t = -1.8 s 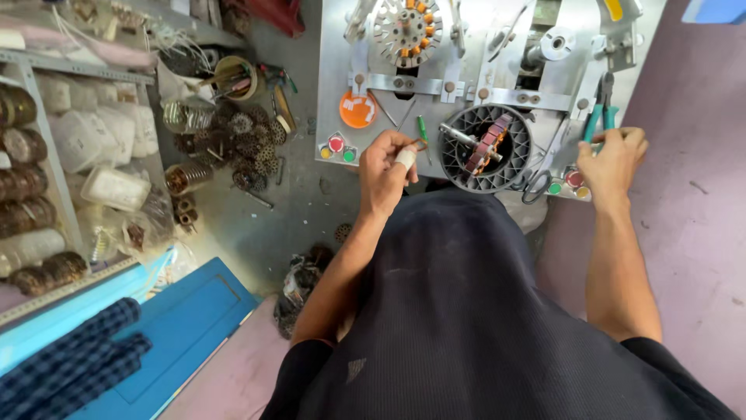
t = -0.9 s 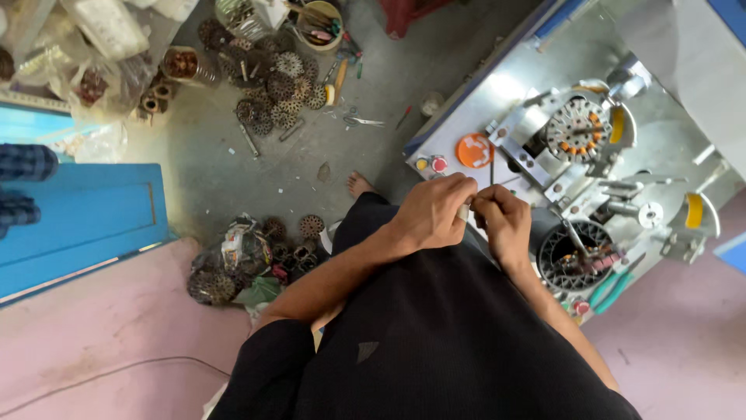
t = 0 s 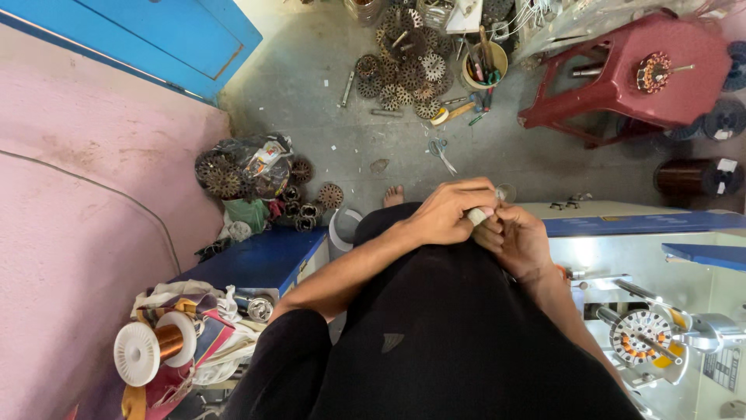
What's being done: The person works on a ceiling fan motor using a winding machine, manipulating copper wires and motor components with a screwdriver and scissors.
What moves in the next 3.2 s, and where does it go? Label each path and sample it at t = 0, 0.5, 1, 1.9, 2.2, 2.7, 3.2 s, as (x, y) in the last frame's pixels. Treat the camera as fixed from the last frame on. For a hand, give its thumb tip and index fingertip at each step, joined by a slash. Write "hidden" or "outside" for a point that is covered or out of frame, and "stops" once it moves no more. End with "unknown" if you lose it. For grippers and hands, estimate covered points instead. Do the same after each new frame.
left hand: (469, 217)/(485, 209) (492, 208)/(495, 205) (515, 211)/(522, 206) (499, 209)/(513, 204) (503, 207)/(517, 203) (502, 200)/(505, 197) (491, 192)/(489, 174)
right hand: (484, 218)/(485, 208) (500, 211)/(501, 213) (526, 216)/(534, 212) (523, 217)/(528, 206) (518, 211)/(517, 211) (514, 208)/(522, 203) (630, 273)/(680, 295)

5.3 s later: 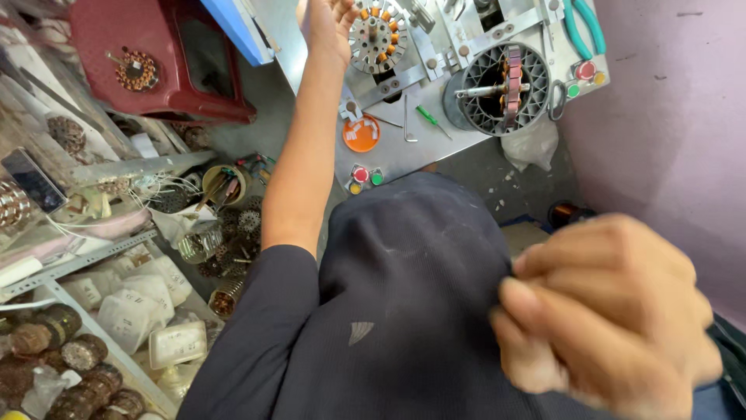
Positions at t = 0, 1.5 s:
left hand: outside (371, 111)/(364, 84)
right hand: (465, 282)/(510, 265) (396, 121)/(386, 121)

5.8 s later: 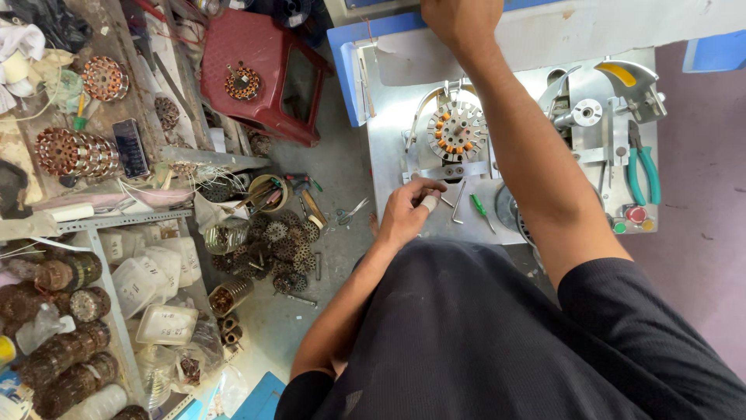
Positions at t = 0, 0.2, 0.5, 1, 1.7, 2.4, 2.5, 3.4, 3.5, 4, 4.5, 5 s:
thin copper wire: hidden hidden hidden (472, 113) (455, 111) (464, 100) hidden hidden hidden hidden hidden hidden
left hand: (436, 195)/(442, 190) (436, 172)/(442, 168) (444, 143)/(450, 141) (464, 153)/(468, 150) (428, 108)/(444, 101) (426, 112)/(443, 106) (425, 113)/(441, 107) (438, 126)/(440, 120) (449, 150)/(427, 132) (445, 159)/(448, 119) (449, 156)/(454, 126) (452, 118)/(448, 90)

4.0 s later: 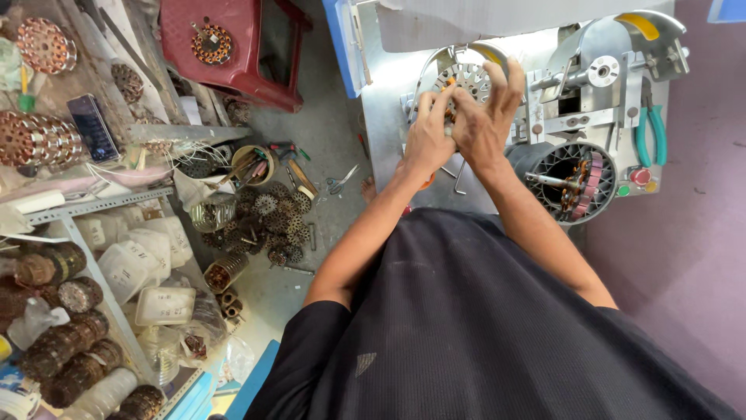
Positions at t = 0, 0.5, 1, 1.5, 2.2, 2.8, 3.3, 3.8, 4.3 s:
thin copper wire: hidden hidden hidden (508, 94) (458, 120) (471, 153) (466, 160) (463, 165) (464, 168)
left hand: (450, 128)/(453, 84) (454, 125)/(460, 92) (460, 84)/(454, 50) (448, 74)/(448, 56) (424, 198)/(410, 184) (412, 216)/(410, 196) (418, 216)/(405, 199) (419, 211)/(405, 200) (416, 210)/(405, 200)
right hand: (463, 102)/(457, 97) (469, 100)/(472, 97) (475, 87)/(479, 80) (502, 99)/(512, 91) (465, 125)/(459, 122) (478, 157)/(472, 154) (472, 162)/(466, 161) (469, 166)/(465, 165) (470, 169)/(465, 169)

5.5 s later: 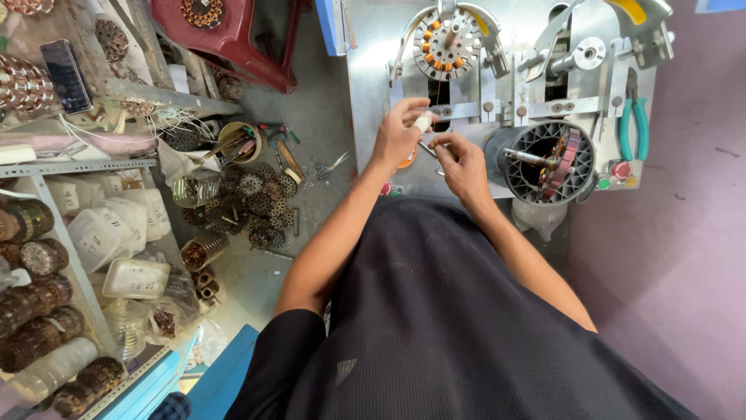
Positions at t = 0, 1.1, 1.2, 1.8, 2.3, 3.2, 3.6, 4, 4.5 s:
thin copper wire: (430, 140) (447, 77) (450, 75) (450, 67) (452, 65) (447, 116) (432, 149) stops
left hand: (432, 114)/(430, 99) (439, 91)/(434, 80) (448, 69)/(441, 62) (452, 50)/(447, 51) (452, 49)/(449, 47) (442, 115)/(442, 108) (427, 157)/(427, 148) (426, 163)/(427, 166) (423, 166)/(431, 167)
right hand: (438, 147)/(434, 146) (451, 86)/(448, 78) (452, 82)/(447, 78) (455, 76)/(449, 69) (456, 71)/(449, 66) (446, 133)/(453, 116) (435, 159)/(438, 141) (436, 157)/(439, 145) (435, 155)/(438, 152)

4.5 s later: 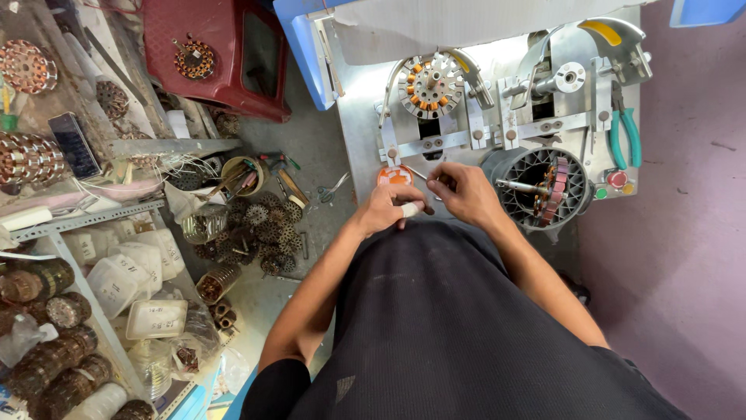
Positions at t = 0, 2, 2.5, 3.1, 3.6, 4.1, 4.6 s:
left hand: (419, 199)/(426, 199) (413, 194)/(420, 178) (401, 186)/(410, 173) (497, 207)/(517, 175) (517, 179)/(520, 152) (477, 203)/(477, 181) (537, 206)/(527, 194)

